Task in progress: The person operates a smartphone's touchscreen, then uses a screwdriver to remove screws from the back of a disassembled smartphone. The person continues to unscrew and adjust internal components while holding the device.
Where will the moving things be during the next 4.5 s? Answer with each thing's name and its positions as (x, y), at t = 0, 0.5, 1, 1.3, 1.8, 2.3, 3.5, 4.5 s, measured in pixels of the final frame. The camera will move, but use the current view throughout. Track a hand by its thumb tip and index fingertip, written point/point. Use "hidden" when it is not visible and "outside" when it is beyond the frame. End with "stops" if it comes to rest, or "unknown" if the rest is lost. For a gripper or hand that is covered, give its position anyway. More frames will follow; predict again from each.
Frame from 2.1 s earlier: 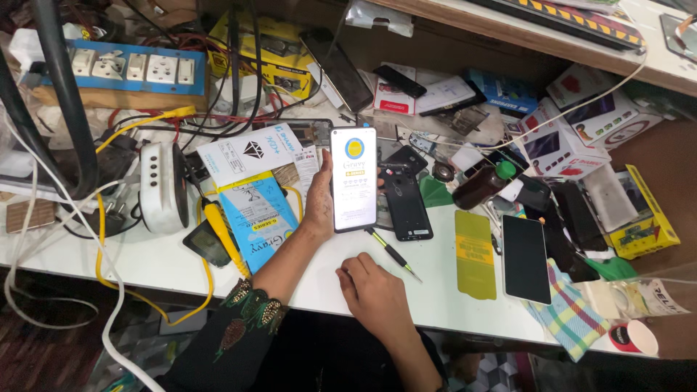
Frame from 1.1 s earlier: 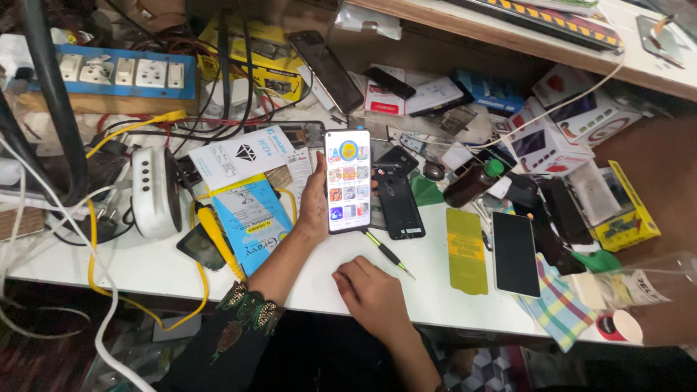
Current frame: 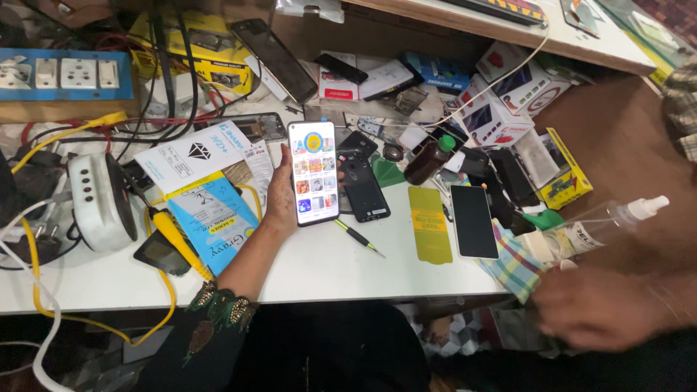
right hand: (565, 341)/(554, 331) (405, 217)/(384, 197) (370, 203)/(355, 181) (381, 197)/(390, 187) (384, 209)/(368, 191) (350, 205)/(326, 170) (352, 217)/(320, 183) (326, 287)/(326, 243)

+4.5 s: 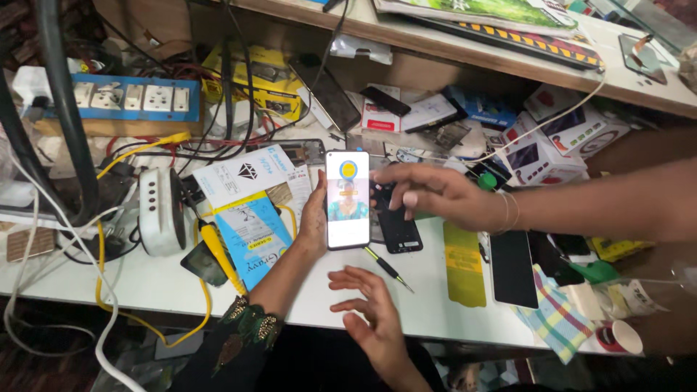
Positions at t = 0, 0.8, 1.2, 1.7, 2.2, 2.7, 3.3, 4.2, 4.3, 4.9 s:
left hand: (319, 173)/(359, 179) (319, 174)/(354, 178) (317, 175)/(344, 172) (314, 173)/(348, 172) (315, 175)/(359, 183) (318, 178)/(353, 186) (313, 174)/(350, 176) (313, 177)/(340, 175) (312, 176)/(340, 176) (313, 170)/(360, 182)
right hand: (344, 314)/(349, 270) (335, 298)/(332, 298) (335, 299)/(331, 297) (342, 297)/(338, 295) (417, 276)/(367, 262) (384, 237)/(349, 194) (377, 257)/(341, 218) (370, 241)/(336, 198) (372, 242)/(335, 198) (409, 254)/(375, 233)

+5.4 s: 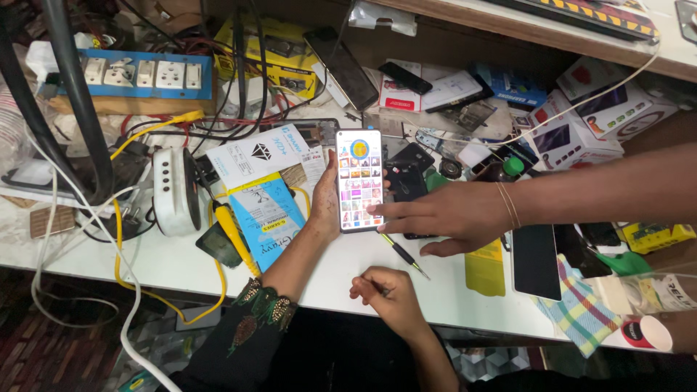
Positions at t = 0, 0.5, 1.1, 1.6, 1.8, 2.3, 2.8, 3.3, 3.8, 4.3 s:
left hand: (326, 153)/(371, 157) (329, 155)/(360, 157) (327, 155)/(368, 156) (329, 155)/(356, 152) (324, 151)/(354, 149) (325, 150)/(366, 154) (325, 148)/(362, 154) (329, 153)/(355, 151) (326, 152)/(357, 153) (327, 151)/(367, 156)
right hand: (430, 254)/(387, 230) (411, 230)/(368, 190) (421, 238)/(384, 212) (410, 226)/(375, 189) (405, 226)/(369, 186) (405, 235)/(369, 206) (405, 234)/(368, 203) (399, 215)/(367, 185) (402, 219)/(370, 181) (417, 223)/(389, 201)

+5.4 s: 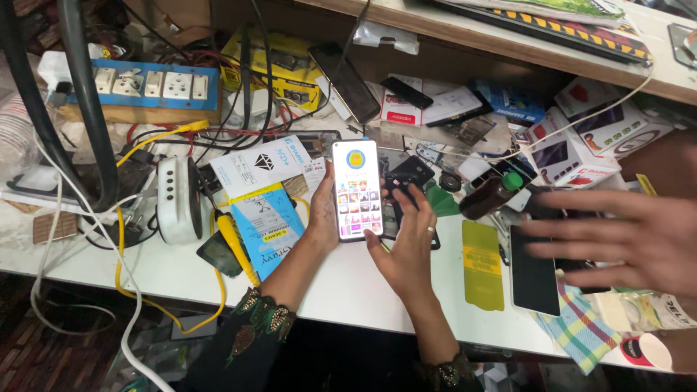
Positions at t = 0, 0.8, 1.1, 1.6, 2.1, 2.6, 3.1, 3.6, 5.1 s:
left hand: (324, 163)/(368, 166) (328, 163)/(373, 168) (331, 162)/(376, 171) (327, 161)/(369, 166) (329, 162)/(371, 168) (329, 161)/(372, 166) (339, 163)/(377, 170) (340, 164)/(384, 175) (339, 164)/(383, 175)
right hand: (365, 231)/(399, 191) (361, 236)/(405, 193) (385, 216)/(421, 187) (370, 251)/(361, 241) (366, 242)/(357, 232) (373, 246)/(368, 238) (385, 213)/(387, 184) (392, 225)/(383, 217) (387, 221)/(395, 185)

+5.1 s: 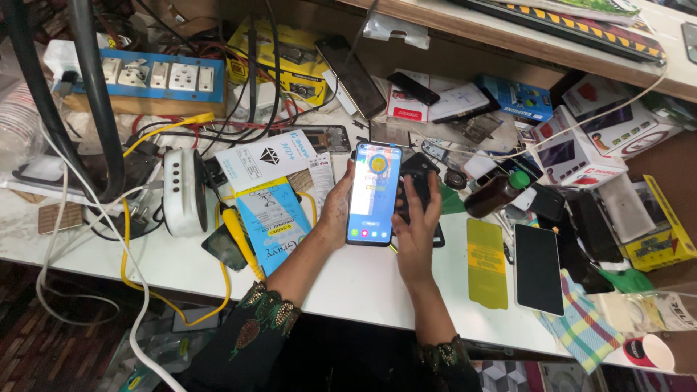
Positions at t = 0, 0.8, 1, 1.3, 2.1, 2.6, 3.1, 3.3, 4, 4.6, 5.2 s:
black and green screwdriver: (405, 260) (405, 260) (405, 260) (405, 260) (405, 260) (413, 262) (436, 260) (422, 264) (432, 272) (440, 265) (433, 274)
right hand: (394, 219)/(402, 183) (411, 229)/(461, 211) (503, 252)/(588, 286) (533, 253)/(619, 287) (402, 261)/(407, 250) (403, 265)/(404, 249) (418, 258)/(423, 249) (407, 260)/(416, 260) (422, 261)/(427, 257) (432, 263)/(434, 262) (424, 272)/(430, 273)

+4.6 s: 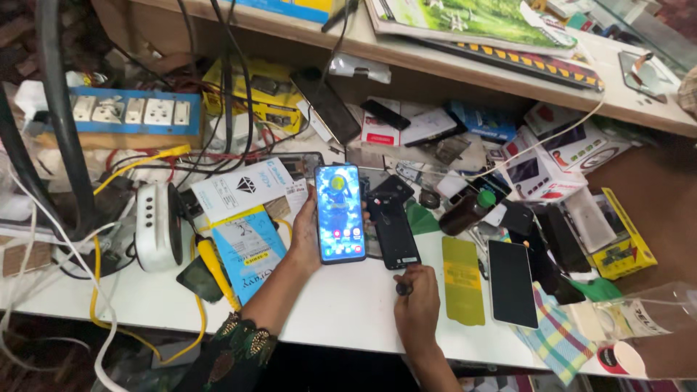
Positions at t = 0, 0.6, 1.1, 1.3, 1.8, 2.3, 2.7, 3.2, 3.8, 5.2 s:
black and green screwdriver: (403, 285) (395, 295) (402, 297) (402, 297) (405, 298) (400, 309) (407, 306) (404, 310) (396, 302) (416, 254)
right hand: (405, 283)/(406, 282) (398, 292)/(402, 293) (397, 281)/(403, 291) (398, 281)/(403, 292) (404, 284)/(408, 292) (398, 291)/(403, 296) (405, 287)/(408, 295) (395, 285)/(404, 294) (392, 283)/(400, 291) (404, 245)/(407, 252)

